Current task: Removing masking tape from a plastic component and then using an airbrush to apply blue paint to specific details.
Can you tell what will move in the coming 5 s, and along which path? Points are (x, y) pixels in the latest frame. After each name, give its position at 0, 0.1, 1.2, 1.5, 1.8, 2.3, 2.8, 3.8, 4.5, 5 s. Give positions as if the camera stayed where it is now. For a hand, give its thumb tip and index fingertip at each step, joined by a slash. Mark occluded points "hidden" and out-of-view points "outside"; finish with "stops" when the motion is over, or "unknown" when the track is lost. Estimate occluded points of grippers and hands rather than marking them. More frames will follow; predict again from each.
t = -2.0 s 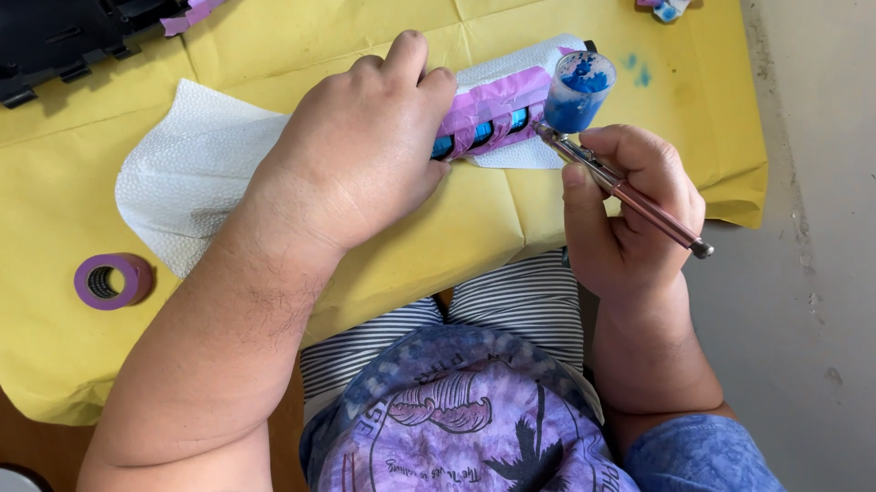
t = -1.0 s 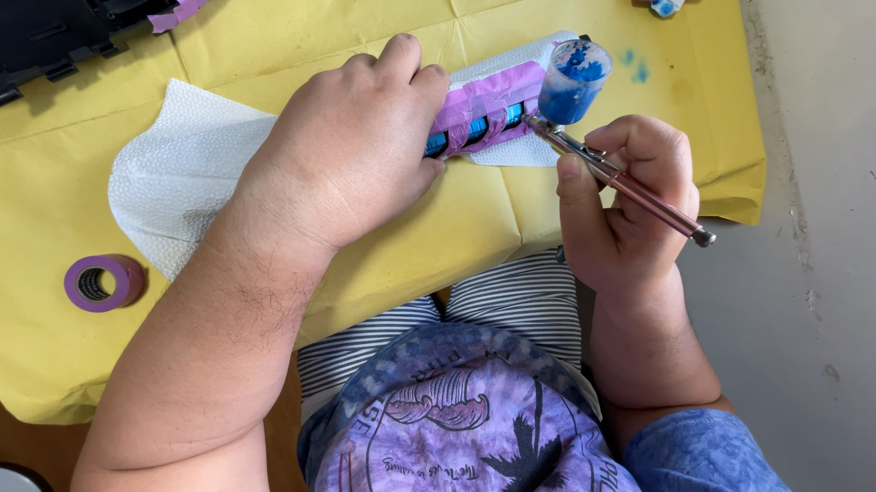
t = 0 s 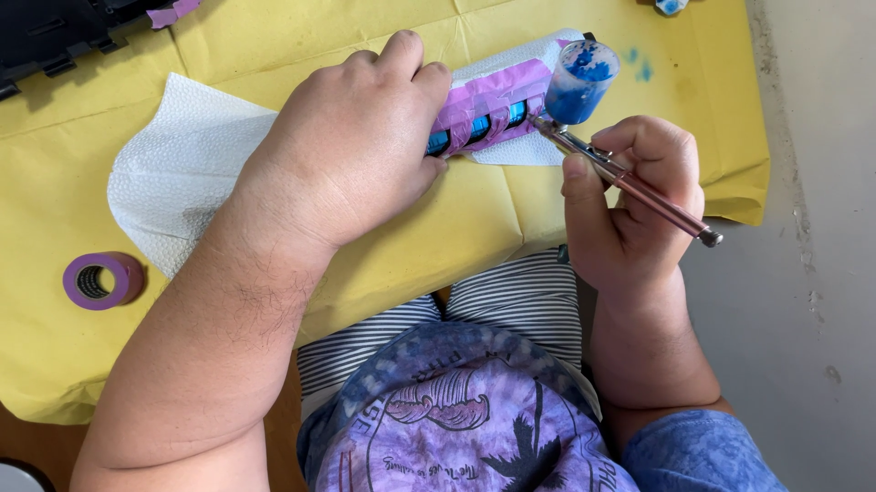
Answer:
airbrush with blue paint cup: (605, 164) (609, 164) (608, 169) (604, 170) (593, 174) (601, 171) (589, 176) (605, 169) (617, 167) (634, 168)
left hand: (434, 160)/(420, 106) (433, 159)/(421, 105) (430, 160)/(420, 104) (430, 160)/(421, 103) (430, 160)/(421, 103) (429, 159)/(420, 104) (431, 158)/(422, 103) (428, 159)/(421, 104) (424, 152)/(423, 100) (455, 101)/(469, 82)
right hand: (578, 157)/(603, 145) (578, 156)/(605, 145) (579, 163)/(604, 152) (576, 165)/(600, 154) (569, 169)/(593, 157) (574, 165)/(598, 155) (566, 170)/(589, 158) (575, 162)/(601, 153) (590, 157)/(616, 130) (608, 160)/(627, 134)

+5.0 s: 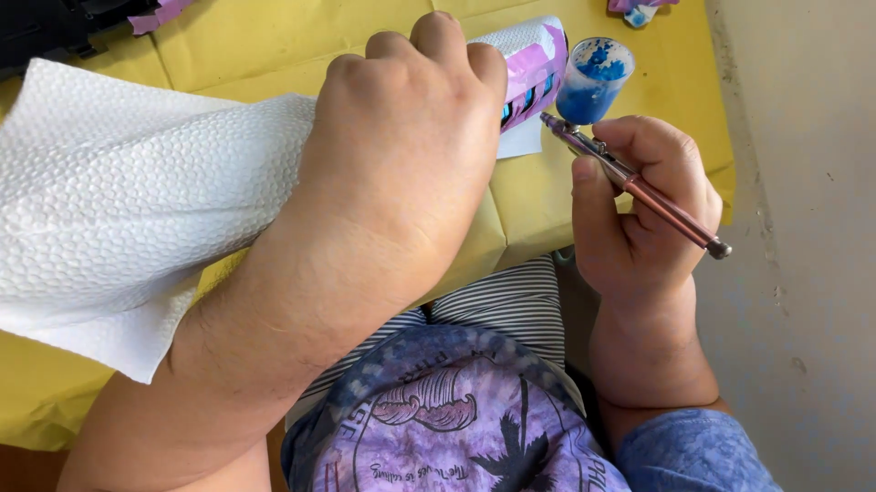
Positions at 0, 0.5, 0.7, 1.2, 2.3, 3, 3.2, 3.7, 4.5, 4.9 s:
airbrush with blue paint cup: (615, 167) (619, 159) (618, 158) (615, 159) (621, 158) (625, 156) (628, 153) (622, 160) (623, 153) (615, 164)
plastic component masked with purple tape and paper towel: (431, 118) (442, 110) (441, 109) stops
left hand: (442, 102)/(455, 84) (442, 103)/(467, 77) (440, 105)/(466, 76) (444, 98)/(470, 74) (450, 92)/(471, 76) stops
right hand: (590, 158)/(607, 134) (591, 151)/(615, 138) (591, 153)/(614, 140) (585, 153)/(612, 140) (592, 149)/(620, 137) (597, 143)/(625, 134) (601, 142)/(629, 131) (596, 147)/(625, 139) (597, 140)/(625, 132) (589, 155)/(617, 145)

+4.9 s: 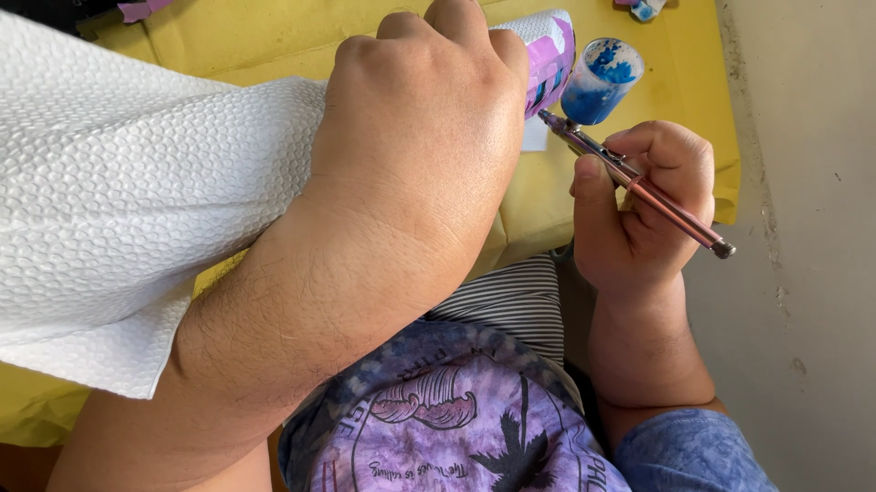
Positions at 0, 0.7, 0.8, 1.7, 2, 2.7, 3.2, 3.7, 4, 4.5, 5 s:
airbrush with blue paint cup: (617, 167) (622, 164) (621, 170) (642, 139) (651, 120) (614, 117) (652, 146) (653, 139) (649, 142) (676, 165) (656, 181)
plastic component masked with purple tape and paper towel: (445, 104) (442, 103) (441, 104) (457, 84) (463, 73) (437, 43) (464, 115) (463, 110) (462, 110) (453, 114) (450, 123)
left hand: (451, 90)/(476, 75) (450, 94)/(473, 74) (450, 93)/(471, 72) (418, 79)/(449, 53) (430, 80)/(449, 60) (394, 53)/(419, 29) (427, 128)/(444, 103) (424, 123)/(444, 103) (426, 120)/(444, 101) (460, 161)/(443, 94) (458, 168)/(442, 106)
right hand: (591, 158)/(619, 147) (596, 154)/(624, 144) (598, 159)/(627, 145) (618, 115)/(637, 94) (626, 101)/(647, 77) (588, 96)/(618, 89) (616, 128)/(647, 117) (619, 123)/(651, 113) (616, 126)/(646, 114) (641, 151)/(667, 119) (625, 169)/(642, 140)

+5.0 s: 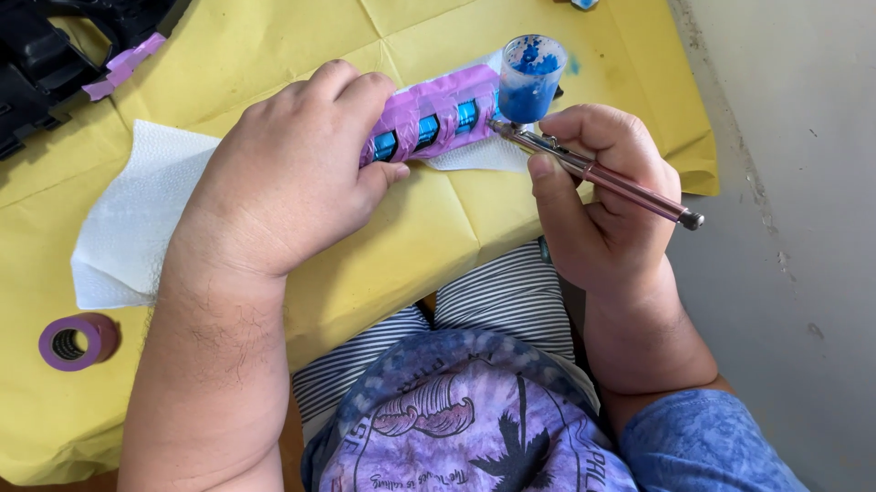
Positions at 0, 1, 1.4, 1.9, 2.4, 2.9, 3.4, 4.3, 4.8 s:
airbrush with blue paint cup: (574, 163) (544, 151) (543, 150) (541, 154) (538, 156) (545, 153) (542, 147) (539, 148) (535, 154)
left hand: (399, 177)/(372, 122) (401, 170)/(359, 135) stops
right hand: (543, 156)/(553, 126) (515, 142)/(534, 125) (513, 141)/(533, 126) (508, 148)/(531, 130) (504, 151)/(527, 133) (512, 146)/(533, 125) (511, 139)/(529, 122) (507, 137)/(528, 123) (505, 145)/(525, 130)

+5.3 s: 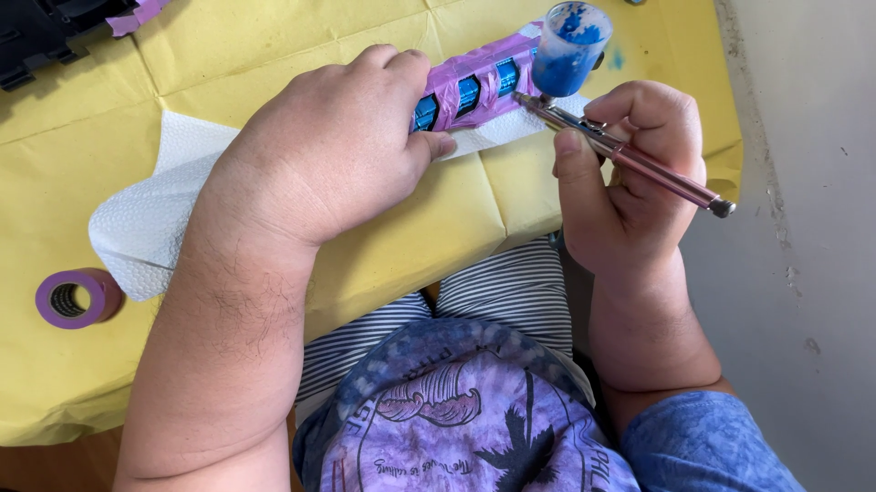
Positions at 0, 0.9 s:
airbrush with blue paint cup: (604, 141) (628, 128)
left hand: (443, 147)/(403, 106) (446, 139)/(408, 129)
right hand: (568, 130)/(596, 116) (591, 114)/(611, 81)

